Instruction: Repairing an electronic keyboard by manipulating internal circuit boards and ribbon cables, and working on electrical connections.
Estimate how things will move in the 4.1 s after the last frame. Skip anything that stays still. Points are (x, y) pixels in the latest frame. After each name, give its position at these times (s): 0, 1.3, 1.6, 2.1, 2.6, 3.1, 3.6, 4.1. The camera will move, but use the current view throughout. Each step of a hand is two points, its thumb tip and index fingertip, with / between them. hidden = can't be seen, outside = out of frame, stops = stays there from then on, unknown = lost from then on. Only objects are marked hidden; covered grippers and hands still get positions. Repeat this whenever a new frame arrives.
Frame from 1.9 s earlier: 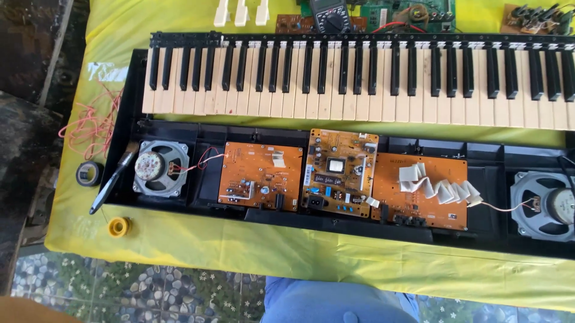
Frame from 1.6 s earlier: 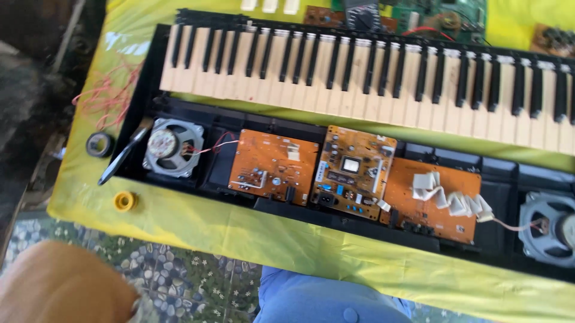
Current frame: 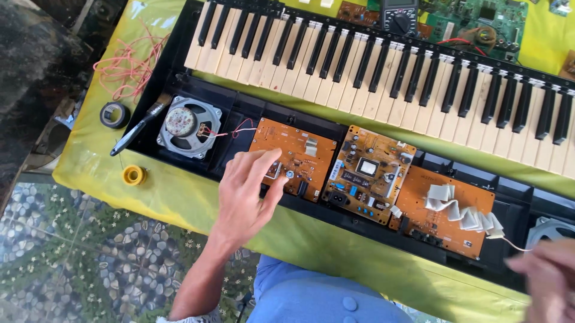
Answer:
small clear-handled tester screwdriver: hidden (351, 171) (321, 180) (326, 179) (318, 163) (288, 136) (319, 120) (312, 115)
left hand: (283, 175)/(279, 154) (277, 168)/(270, 175) (277, 168)/(270, 176) (276, 169)/(269, 177) (280, 168)/(274, 176) (280, 171)/(274, 172) (290, 127)/(298, 123) (288, 130)/(294, 127)
right hand: (528, 258)/(512, 256) (328, 165)/(323, 167) (309, 174)/(307, 169) (317, 177)/(318, 166) (319, 162)/(314, 157) (275, 138)/(274, 133) (313, 121)/(312, 112) (306, 116)/(306, 109)

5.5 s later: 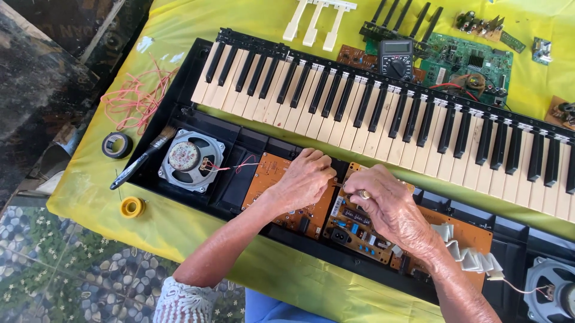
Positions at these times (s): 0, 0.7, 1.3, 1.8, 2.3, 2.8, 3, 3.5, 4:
small clear-handled tester screwdriver: (352, 189) (357, 182) (359, 181) (369, 173) (362, 185) (372, 188) (451, 208) (522, 299) outside
folded white ribbon cable: (465, 256) (465, 256) (465, 256) (465, 256) (465, 256) (465, 256) (460, 252) (449, 245) (464, 245)
left hand: (324, 181)/(325, 179) (324, 178)/(326, 178) (324, 180)/(327, 179) (325, 183)/(329, 179) (322, 182)/(328, 180) (338, 187)/(344, 182) (336, 184)/(343, 177) (344, 188)/(347, 184) (354, 197)/(356, 196)
right hand: (347, 193)/(343, 188) (357, 184)/(356, 178) (361, 182)/(359, 176) (378, 169)/(376, 166) (362, 187)/(363, 181) (373, 185)/(369, 186) (449, 203)/(448, 203) (442, 249)/(449, 232) (474, 241)/(476, 243)

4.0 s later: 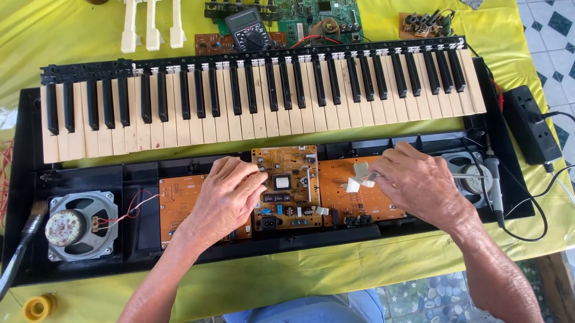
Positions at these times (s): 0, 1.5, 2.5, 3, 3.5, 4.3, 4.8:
yellow-brown power supply circuit board: (286, 188) (288, 191) (284, 187) (280, 187) (278, 176) (274, 174) (268, 170)
small clear-handled tester screwdriver: (458, 177) (477, 180) (468, 174) (467, 174) (462, 176) (474, 170) (346, 176)
left hand: (260, 185)/(262, 183) (297, 170)/(292, 153) (288, 172)/(292, 142) (284, 166)/(294, 141) (278, 155)/(291, 124) (275, 146)/(288, 130) (266, 141)/(284, 124)
right hand: (375, 173)/(377, 174) (400, 172)/(399, 184) (393, 170)/(394, 178) (388, 172)/(393, 178) (387, 174)/(392, 180) (388, 185)/(385, 170) (329, 184)/(335, 173)

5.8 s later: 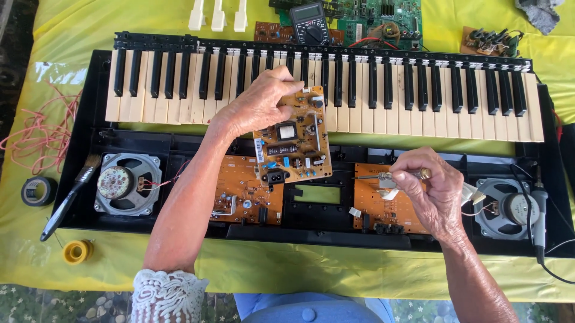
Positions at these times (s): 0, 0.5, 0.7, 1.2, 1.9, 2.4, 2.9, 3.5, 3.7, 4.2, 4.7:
yellow-brown power supply circuit board: (291, 136) (301, 110) (305, 103) stops
small clear-handled tester screwdriver: (392, 177) (403, 168) (408, 170) (389, 169) (364, 178) (365, 182) (357, 189) (371, 164) stops
left hand: (285, 110)/(301, 83) (292, 84)/(305, 58) (295, 75)/(294, 74) (299, 72)/(313, 52) (336, 120)/(346, 110) (333, 184)/(331, 180) (339, 181)/(338, 182) (339, 188)/(345, 184) (341, 193)/(348, 181) (341, 183)/(346, 172) (340, 182)/(345, 172)
right hand: (396, 173)/(398, 171) (414, 164)/(413, 163) (419, 166)/(415, 167) (391, 168)/(393, 166) (366, 174)/(366, 171) (356, 182)/(358, 179) (346, 196)/(345, 190) (371, 166)/(375, 161) (371, 163)/(375, 159) (371, 166)/(375, 162) (367, 169)/(370, 164)

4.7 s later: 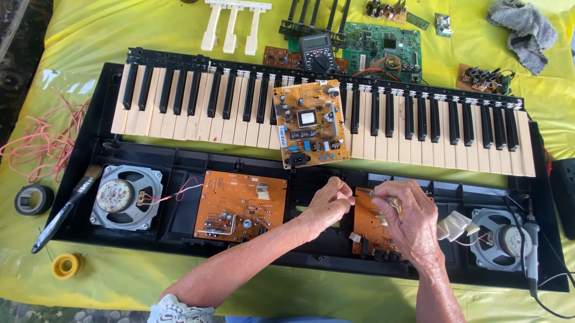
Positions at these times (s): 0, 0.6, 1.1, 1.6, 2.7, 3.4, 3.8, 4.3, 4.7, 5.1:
small clear-handled tester screwdriver: (379, 196) (384, 202) (377, 202) (362, 215) (383, 208) (377, 182) (375, 182) (403, 270) (388, 263) (382, 253)
right hand: (374, 197)/(377, 193) (379, 206)/(384, 198) (378, 213)/(382, 204) (359, 241)/(354, 233) (385, 217)/(389, 209) (382, 173)/(384, 178) (371, 178)/(378, 176) (411, 280)/(412, 271) (395, 268)/(395, 263) (372, 258)/(377, 256)

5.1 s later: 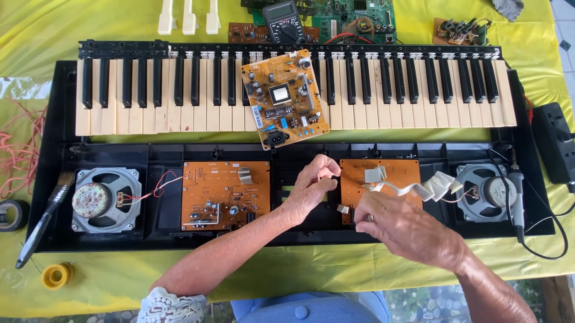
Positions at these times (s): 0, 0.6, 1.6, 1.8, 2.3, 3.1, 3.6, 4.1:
small clear-handled tester screwdriver: (367, 219) (369, 235) (367, 236) (367, 235) (370, 231) (375, 229) (351, 157) hidden
left hand: (333, 184)/(336, 176) (331, 182)/(336, 175) (331, 184)/(336, 176) (330, 183)/(336, 175) (322, 184)/(332, 174) (333, 178)/(328, 182) (329, 187)/(334, 174) (328, 185)/(317, 179)
right hand: (358, 225)/(362, 223) (367, 244)/(373, 239) (365, 244)/(371, 243) (365, 244)/(373, 243) (368, 239)/(374, 234) (374, 241)/(379, 235) (349, 158)/(352, 158) (310, 155)/(315, 159)

